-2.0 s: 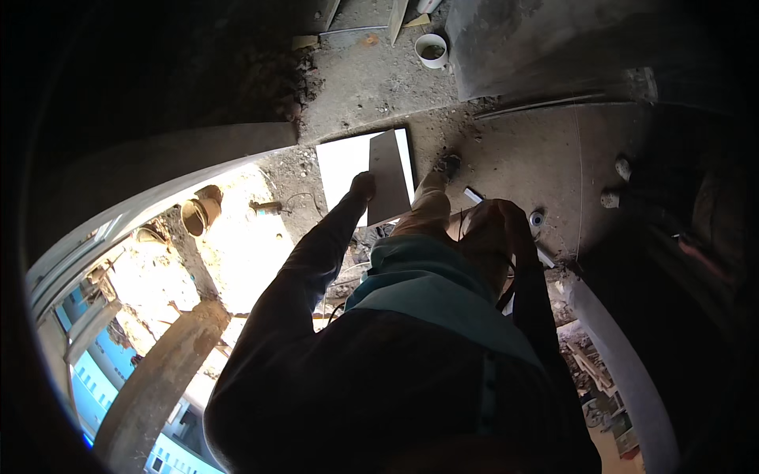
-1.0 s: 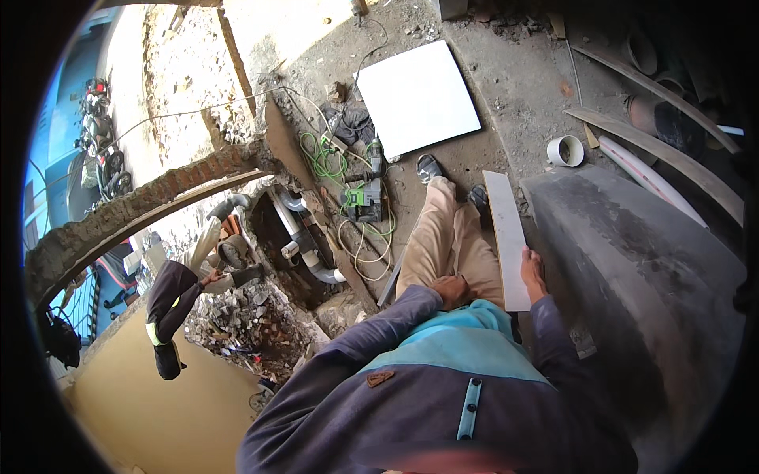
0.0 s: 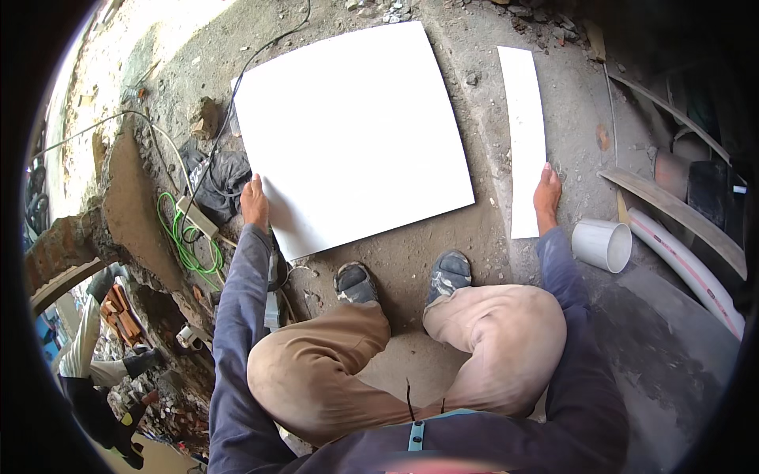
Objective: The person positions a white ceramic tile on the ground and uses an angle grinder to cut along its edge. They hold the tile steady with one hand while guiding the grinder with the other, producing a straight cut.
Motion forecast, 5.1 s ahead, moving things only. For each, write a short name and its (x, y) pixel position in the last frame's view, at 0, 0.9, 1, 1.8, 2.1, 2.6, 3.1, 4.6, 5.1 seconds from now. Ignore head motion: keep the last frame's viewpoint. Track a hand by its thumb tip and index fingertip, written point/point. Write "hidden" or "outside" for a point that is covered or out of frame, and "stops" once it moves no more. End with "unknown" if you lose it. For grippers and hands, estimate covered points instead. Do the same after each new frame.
narrow white tile strip: (527, 140) (526, 142) (526, 142) (527, 149) (524, 136) (451, 112) (403, 101) (408, 132) (404, 126)
large square white tile: (352, 136) (338, 142) (338, 143) (336, 143) (341, 138) (344, 146) stops
left hand: (254, 174)/(265, 185) (245, 180)/(258, 182) (246, 180)/(258, 182) (239, 178)/(247, 178) (240, 179)/(250, 180) (345, 167)/(344, 161) (399, 113)/(399, 124) (382, 58)/(365, 60) (378, 35)/(373, 27)
right hand: (548, 163)/(546, 166) (452, 152)/(452, 148) (452, 152)/(452, 147) (513, 177)/(544, 163) (509, 179)/(538, 156) (449, 192)/(471, 160) (410, 173)/(432, 143) (453, 215)/(443, 218) (456, 214)/(444, 216)

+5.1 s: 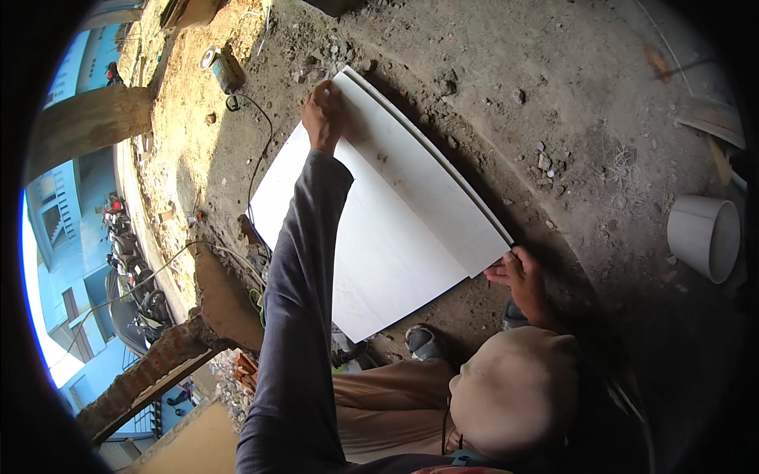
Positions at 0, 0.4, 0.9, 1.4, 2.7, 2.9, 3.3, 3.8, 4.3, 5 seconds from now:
left hand: (338, 90)/(330, 84) (335, 87)/(331, 81) (334, 82)/(333, 75) (334, 81)/(335, 73) (325, 81)/(328, 69) (324, 79)/(328, 69) (322, 78)/(327, 68) (324, 78)/(327, 69) (324, 78)/(329, 69) (330, 82)/(332, 73)

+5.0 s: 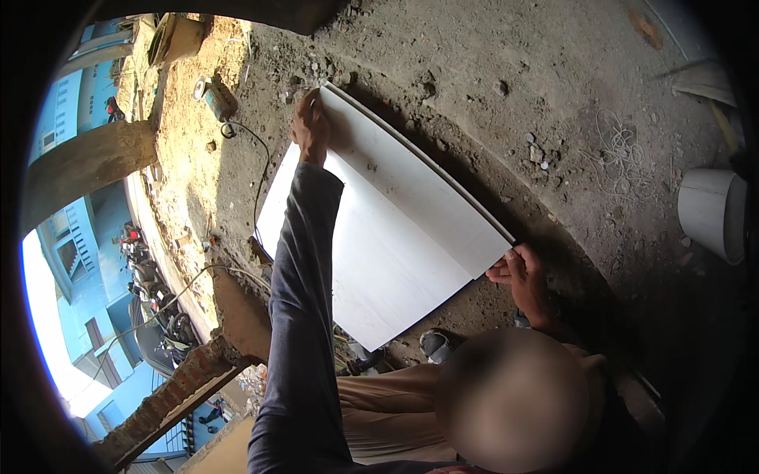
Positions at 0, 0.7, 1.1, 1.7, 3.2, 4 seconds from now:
narrow white tile strip: (407, 180) (407, 177) (408, 177) (408, 178) (390, 163) (390, 163)
teal corded angle grinder: (217, 98) (217, 98) (217, 98) (217, 98) (214, 96) (119, 207)
left hand: (316, 99)/(317, 90) (317, 99)/(320, 90) (317, 99)/(319, 89) (318, 99)/(321, 89) (236, 96)/(229, 113) (136, 231)/(156, 213)
right hand: (511, 250)/(502, 257) (512, 250)/(503, 256) (513, 250)/(503, 255) (513, 250)/(505, 256) (380, 55)/(380, 21) (367, 41)/(375, 12)

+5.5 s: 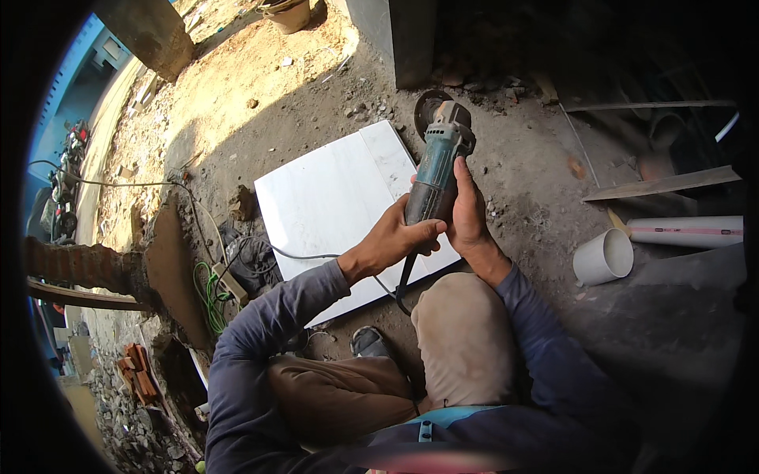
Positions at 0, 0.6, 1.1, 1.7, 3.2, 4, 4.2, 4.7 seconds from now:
teal corded angle grinder: (438, 160) (449, 161) (567, 123) (502, 245) (477, 281) (476, 279) (475, 277) (465, 257)
left hand: (444, 224)/(435, 208) (451, 219)/(454, 204) (348, 301)/(331, 331) (404, 225)/(399, 199) unknown
right hand: (467, 159)/(428, 164) (463, 175)/(431, 181) (575, 109)/(550, 99) (491, 271)/(507, 256) (476, 316)/(493, 297) (477, 314)/(493, 295) (477, 313)/(493, 294) (470, 292)/(485, 278)

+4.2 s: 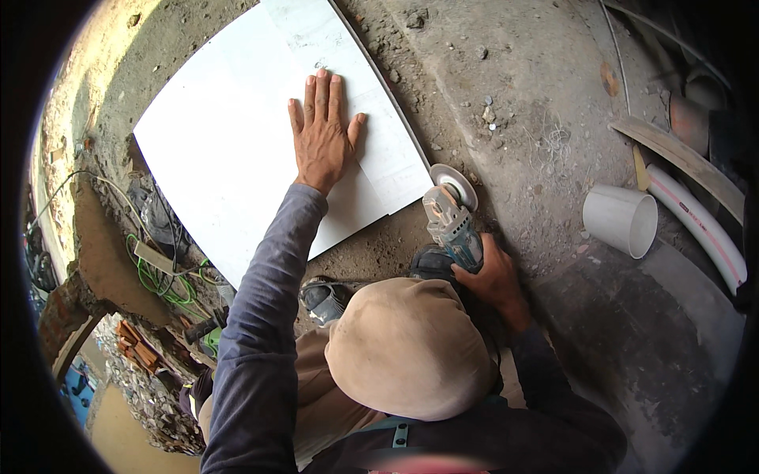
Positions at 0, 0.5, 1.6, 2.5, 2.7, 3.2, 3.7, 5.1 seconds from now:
narrow white tile strip: (346, 91) (346, 91) (346, 91) (346, 91) (346, 91) (347, 88) (339, 97) (510, 83)
teal corded angle grinder: (457, 232) (448, 207) (396, 100) outside outside (529, 163) (563, 200) (337, 23)
right hand: (455, 266)/(477, 237) (447, 243)/(470, 218) (396, 138)/(426, 114) (321, 15)/outside (316, 5)/outside (511, 197)/(518, 179) (545, 231)/(550, 215) (336, 68)/(369, 35)

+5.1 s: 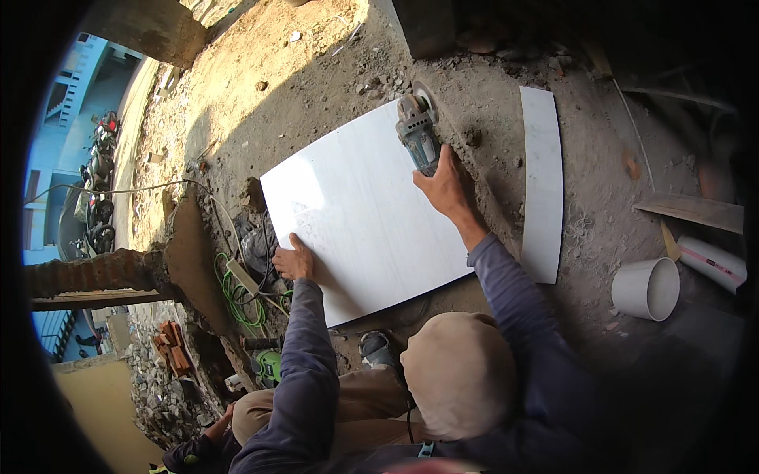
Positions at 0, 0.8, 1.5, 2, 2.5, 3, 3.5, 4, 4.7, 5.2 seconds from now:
teal corded angle grinder: (420, 140) (388, 109) stops
right hand: (418, 171)/(440, 150) (388, 132)/(407, 115) (389, 132)/(410, 112) stops

